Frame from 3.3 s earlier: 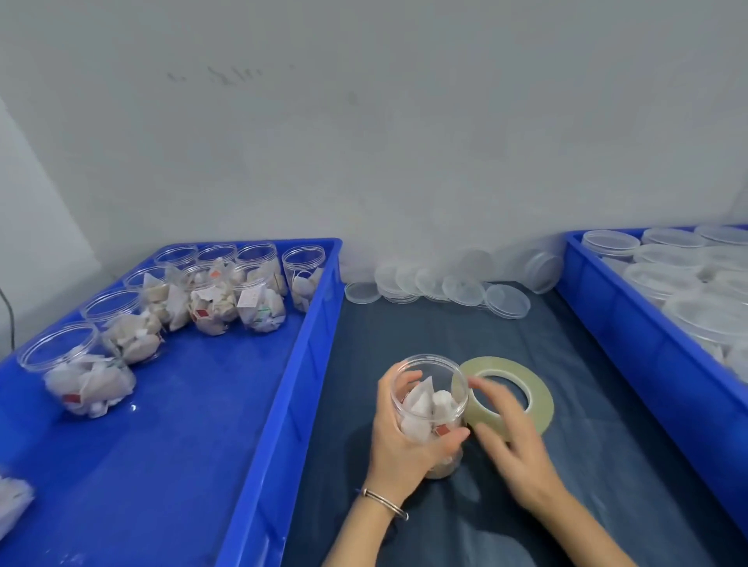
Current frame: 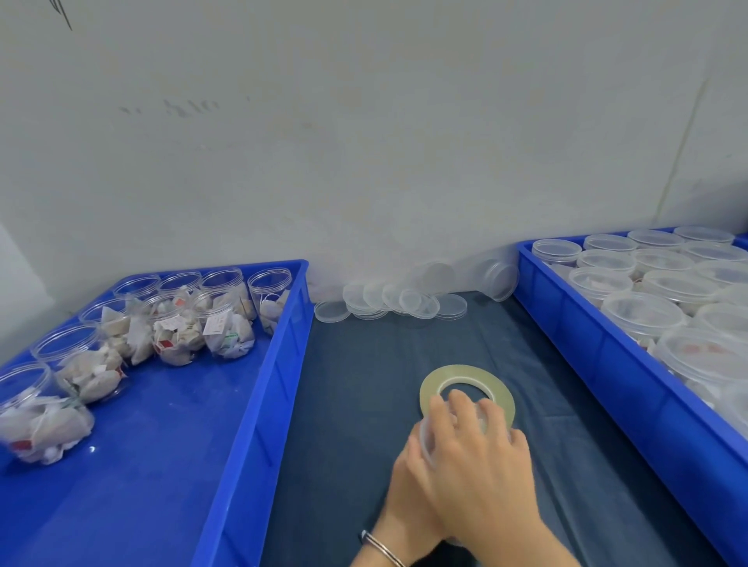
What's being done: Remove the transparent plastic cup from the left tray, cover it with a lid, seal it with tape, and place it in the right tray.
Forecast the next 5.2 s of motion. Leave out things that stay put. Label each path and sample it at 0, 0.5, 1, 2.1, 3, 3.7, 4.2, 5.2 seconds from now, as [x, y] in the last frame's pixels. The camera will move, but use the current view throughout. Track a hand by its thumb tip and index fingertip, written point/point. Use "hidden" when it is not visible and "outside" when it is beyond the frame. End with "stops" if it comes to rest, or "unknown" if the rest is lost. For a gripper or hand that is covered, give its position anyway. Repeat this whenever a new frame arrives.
clear plastic cup with tea bags: hidden hidden [452, 471] [423, 428] stops
translucent round lid: [453, 435] [460, 438] [448, 439] [420, 393] stops
yellowish tape roll: [466, 400] [466, 400] [466, 400] [533, 477] [554, 496] [563, 507] [553, 421] [525, 389]
right hand: [410, 467]/[433, 450] [434, 480]/[396, 424] [461, 375]/[440, 356] [514, 523]/[525, 517] [527, 548]/[545, 549] [534, 516]/[563, 553] [509, 449]/[500, 383] [482, 411]/[467, 371]

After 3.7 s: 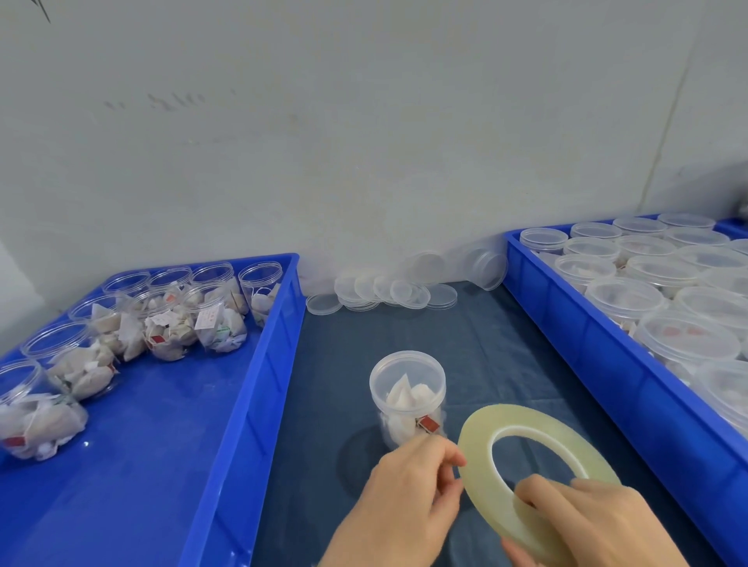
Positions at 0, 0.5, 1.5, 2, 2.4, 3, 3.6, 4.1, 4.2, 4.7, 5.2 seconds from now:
clear plastic cup with tea bags: [410, 406] [410, 406] [410, 406] [410, 406] [410, 406] [415, 408] [420, 421] [421, 424] [422, 424] [418, 409] [404, 408]
translucent round lid: [408, 380] [408, 380] [408, 380] [408, 380] [408, 380] [411, 373] [411, 385] [418, 391] [419, 390] [419, 375] [397, 374]
yellowish tape roll: [539, 479] [531, 399] [509, 369] [503, 372] [513, 363] [523, 354] [524, 328] [460, 327] [460, 327] [479, 342] [485, 350]
left hand: [460, 462]/[472, 453] [389, 450]/[404, 455] [373, 424]/[387, 387] [372, 410]/[381, 392] [376, 398]/[387, 392] [436, 420]/[386, 393] [407, 433]/[373, 396] [409, 438]/[385, 391] [411, 436]/[391, 380] [407, 411]/[387, 363] [436, 401]/[378, 344]
right hand: [514, 489]/[542, 525] [492, 429]/[484, 367] [467, 394]/[453, 357] [460, 380]/[454, 359] [466, 384]/[510, 388] [506, 390]/[538, 386] [507, 353]/[531, 353] [441, 345]/[462, 348] [439, 347]/[459, 349] [452, 353]/[465, 355] [466, 374]/[479, 365]

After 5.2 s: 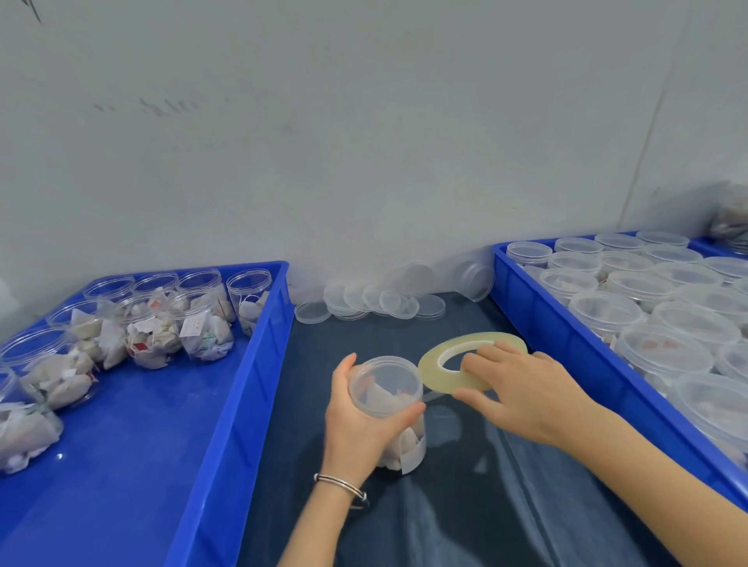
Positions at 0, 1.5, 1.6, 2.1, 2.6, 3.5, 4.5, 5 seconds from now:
clear plastic cup with tea bags: [393, 420] [397, 441] [399, 434] [384, 414] [384, 404] [384, 386] [734, 382] outside
translucent round lid: [386, 385] [387, 391] [387, 389] [377, 377] [376, 362] [375, 335] hidden hidden
yellowish tape roll: [472, 361] [438, 355] [444, 353] [451, 347] [455, 357] [479, 373] [470, 417] [470, 417]
left hand: [424, 412]/[367, 355] [444, 400]/[395, 364] [439, 388]/[402, 359] [416, 386]/[407, 366] [420, 387]/[410, 381] [393, 335]/[390, 333] [726, 416]/[719, 323] unknown
right hand: [454, 385]/[466, 376] [431, 378]/[431, 371] [434, 377]/[435, 366] [427, 373]/[437, 365] [429, 373]/[439, 367] [436, 411]/[454, 413] [709, 411]/outside unknown

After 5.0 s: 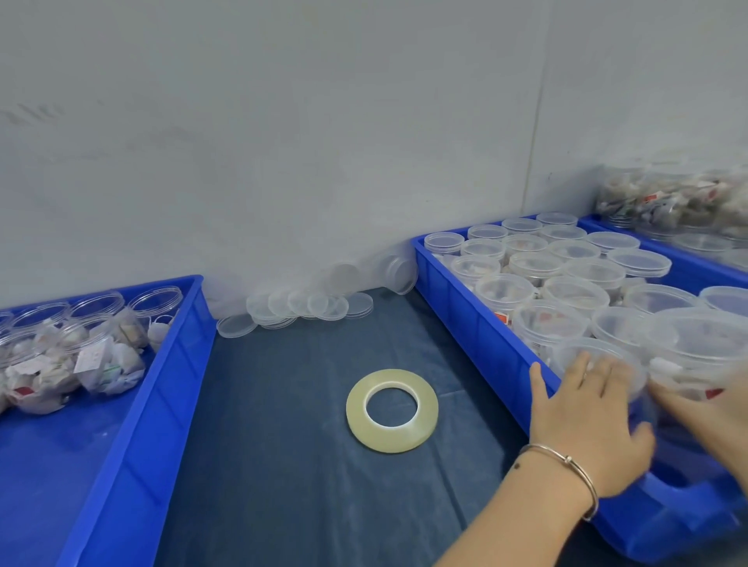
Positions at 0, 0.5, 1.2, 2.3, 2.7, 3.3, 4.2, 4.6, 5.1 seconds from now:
clear plastic cup with tea bags: [639, 377] [676, 398] hidden hidden hidden hidden hidden hidden hidden
clear plastic cup with tea bags: hidden hidden hidden outside outside [261, 406] [306, 406] stops
translucent round lid: [330, 306] [330, 306] [330, 306] [330, 306] [330, 306] [330, 306] [330, 306] [328, 307] [341, 321]

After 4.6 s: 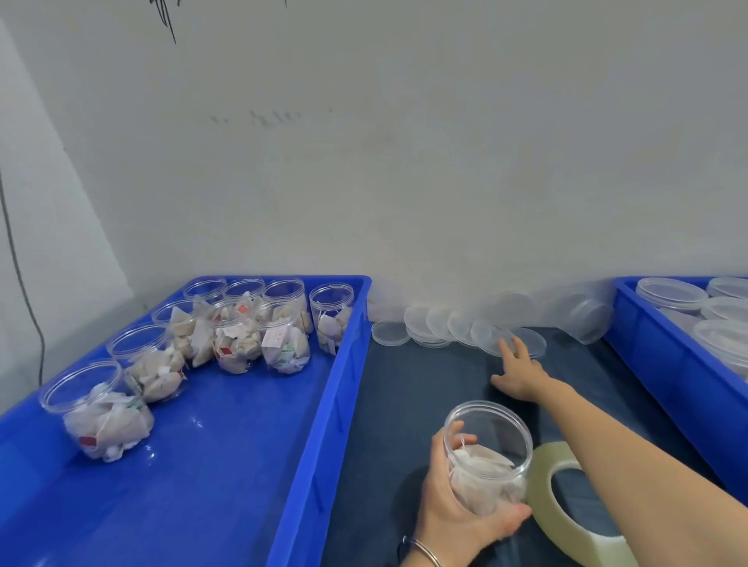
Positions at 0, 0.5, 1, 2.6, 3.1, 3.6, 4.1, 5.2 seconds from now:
yellowish tape roll: [590, 505] [590, 505] [590, 505] [590, 505] [590, 505] [590, 505] [661, 562] outside
clear plastic cup with tea bags: [486, 462] [485, 460] [529, 540] outside [530, 566] [521, 549] [526, 536] [542, 553]
translucent round lid: [493, 339] [524, 367] [554, 500] [555, 546] [558, 551] [520, 516] [528, 492] [528, 491]
left hand: [528, 522]/[468, 425] [527, 516]/[469, 429] outside/[512, 485] outside/[568, 526] unknown
right hand: [494, 378]/[500, 346] [533, 341]/[533, 361] [541, 445]/[522, 444] outside/[495, 537] outside/[492, 520] unknown

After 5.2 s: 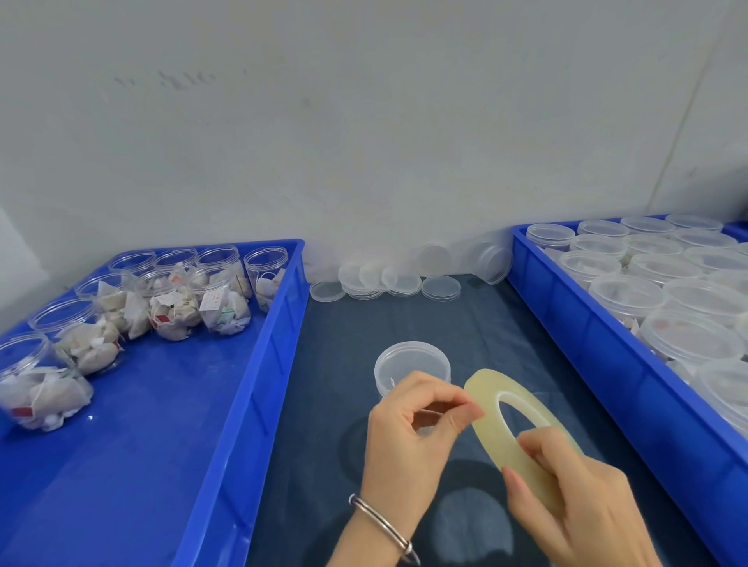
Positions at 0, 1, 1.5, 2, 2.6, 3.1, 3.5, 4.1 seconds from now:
yellowish tape roll: [525, 438] [526, 434] [560, 418] [533, 379] [521, 376] [512, 372] [501, 380] [536, 341]
clear plastic cup with tea bags: [414, 397] [414, 397] [414, 397] [414, 397] [414, 397] [414, 397] [412, 397] [421, 412]
left hand: [474, 405]/[482, 415] [507, 425]/[493, 422] [442, 386]/[434, 402] [387, 418]/[389, 431] [382, 408]/[383, 420] [384, 389]/[369, 356] [447, 412]/[404, 374] [436, 438]/[404, 387]
right hand: [505, 477]/[510, 471] [498, 456]/[524, 475] [536, 433]/[550, 352] [480, 400]/[456, 364] [473, 393]/[450, 362] [464, 384]/[447, 371] [455, 387]/[452, 343] [512, 369]/[547, 374]

